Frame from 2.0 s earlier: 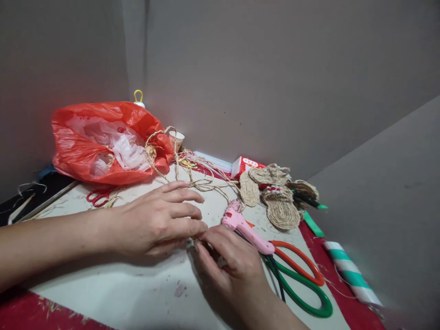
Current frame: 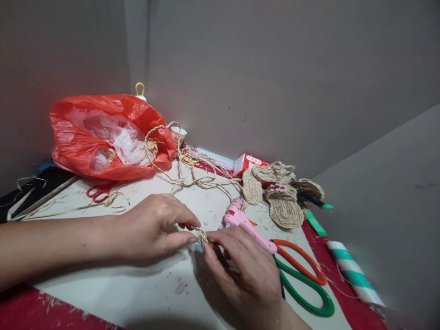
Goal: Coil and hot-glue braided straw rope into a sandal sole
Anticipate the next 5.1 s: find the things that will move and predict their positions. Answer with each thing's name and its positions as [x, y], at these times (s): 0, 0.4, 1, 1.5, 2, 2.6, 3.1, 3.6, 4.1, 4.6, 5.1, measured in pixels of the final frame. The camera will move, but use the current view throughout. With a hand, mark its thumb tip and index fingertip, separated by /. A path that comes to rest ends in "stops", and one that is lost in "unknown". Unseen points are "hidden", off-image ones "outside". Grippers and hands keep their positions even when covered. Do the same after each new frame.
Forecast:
braided straw rope coil: [201, 236] [204, 234] [205, 228] [219, 254] [216, 254] [217, 254] [212, 230] [216, 235] [210, 240] [208, 237] [200, 238]
left hand: [197, 237]/[201, 238] [196, 232]/[202, 234] [190, 226]/[199, 223] [189, 237]/[203, 233] [188, 236]/[216, 225] [199, 247]/[208, 249] [191, 223]/[207, 215] [188, 219]/[205, 214] [192, 229]/[205, 226] [206, 243]/[205, 226] [202, 222]/[200, 205]
right hand: [211, 245]/[205, 245] [210, 241]/[205, 240] [215, 228]/[207, 245] [219, 222]/[198, 247] [211, 236]/[201, 264] [219, 225]/[197, 249] [217, 241]/[206, 251] [212, 246]/[204, 251] [212, 254]/[205, 250] [212, 253]/[206, 245] [214, 262]/[214, 242]

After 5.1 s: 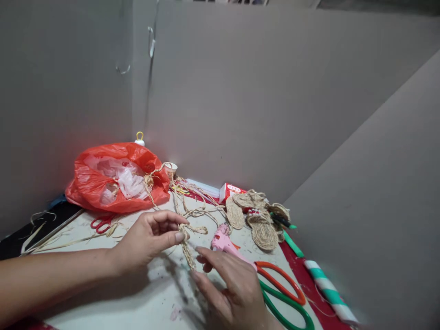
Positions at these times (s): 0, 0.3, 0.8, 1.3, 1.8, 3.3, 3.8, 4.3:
braided straw rope coil: [188, 251] [177, 258] [170, 232] [165, 241] [166, 241] [169, 242] [168, 240] [166, 239]
pink hot glue gun: [227, 245] [227, 245] [227, 245] [220, 246] [253, 249] hidden hidden [193, 253]
left hand: [189, 238]/[188, 227] [186, 242]/[187, 230] [177, 222]/[177, 217] [175, 223]/[170, 219] [175, 226]/[173, 221] [178, 230]/[178, 228] stops
right hand: [199, 271]/[198, 254] [207, 244]/[203, 223] [264, 281]/[259, 269] [239, 268]/[233, 244] [261, 263]/[259, 244] unknown

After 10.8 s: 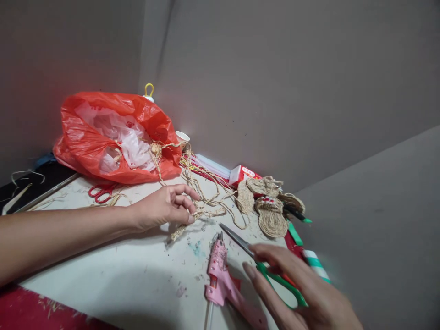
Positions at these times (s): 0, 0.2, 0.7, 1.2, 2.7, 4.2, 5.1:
braided straw rope coil: [180, 230] [183, 237] [185, 238] [189, 236] [202, 230] [203, 234] [206, 234]
left hand: [197, 223]/[198, 203] [199, 234]/[204, 211] [200, 234]/[203, 212] [200, 228]/[199, 210] [202, 225]/[200, 202] [198, 226]/[200, 203] [199, 214]/[199, 202]

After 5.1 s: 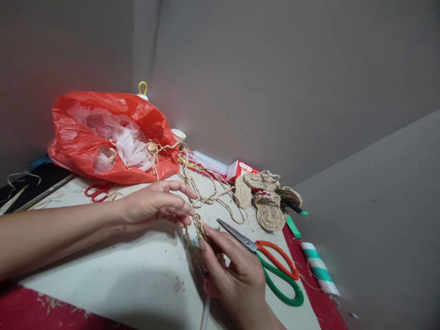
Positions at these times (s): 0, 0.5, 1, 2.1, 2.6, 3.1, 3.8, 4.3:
braided straw rope coil: [200, 228] [203, 229] [203, 236] [195, 245] [190, 244] [193, 248] [213, 252] [214, 255]
left hand: [192, 209]/[193, 198] [200, 218]/[209, 214] [207, 233]/[204, 235] [206, 235]/[196, 230] [208, 237]/[198, 235] [211, 240]/[200, 241] [214, 258]/[209, 255] [210, 259]/[202, 262]
right hand: [205, 244]/[200, 228] [205, 243]/[204, 228] [202, 245]/[203, 239] [201, 242]/[193, 251] [196, 243]/[198, 256] [211, 247]/[211, 224] [215, 261]/[216, 247] [229, 274]/[217, 236]

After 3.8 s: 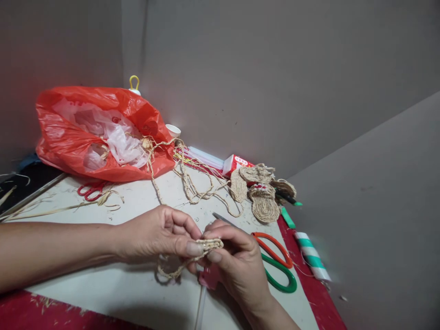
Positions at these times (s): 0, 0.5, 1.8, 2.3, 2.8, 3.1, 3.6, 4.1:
braided straw rope coil: [205, 246] [206, 248] [221, 232] [234, 218] [228, 224] [236, 236] [267, 244] [298, 254]
left hand: [205, 251]/[201, 248] [202, 252]/[195, 256] [201, 240]/[200, 232] [184, 189]/[171, 206] [201, 234]/[201, 204] [221, 271]/[216, 213] [238, 281]/[221, 244] [278, 294]/[235, 275]
right hand: [207, 254]/[208, 240] [220, 266]/[209, 230] [231, 233]/[219, 221] [246, 215]/[230, 209] [228, 226]/[218, 216] [235, 241]/[223, 232] [278, 250]/[255, 254] [329, 268]/[282, 262]

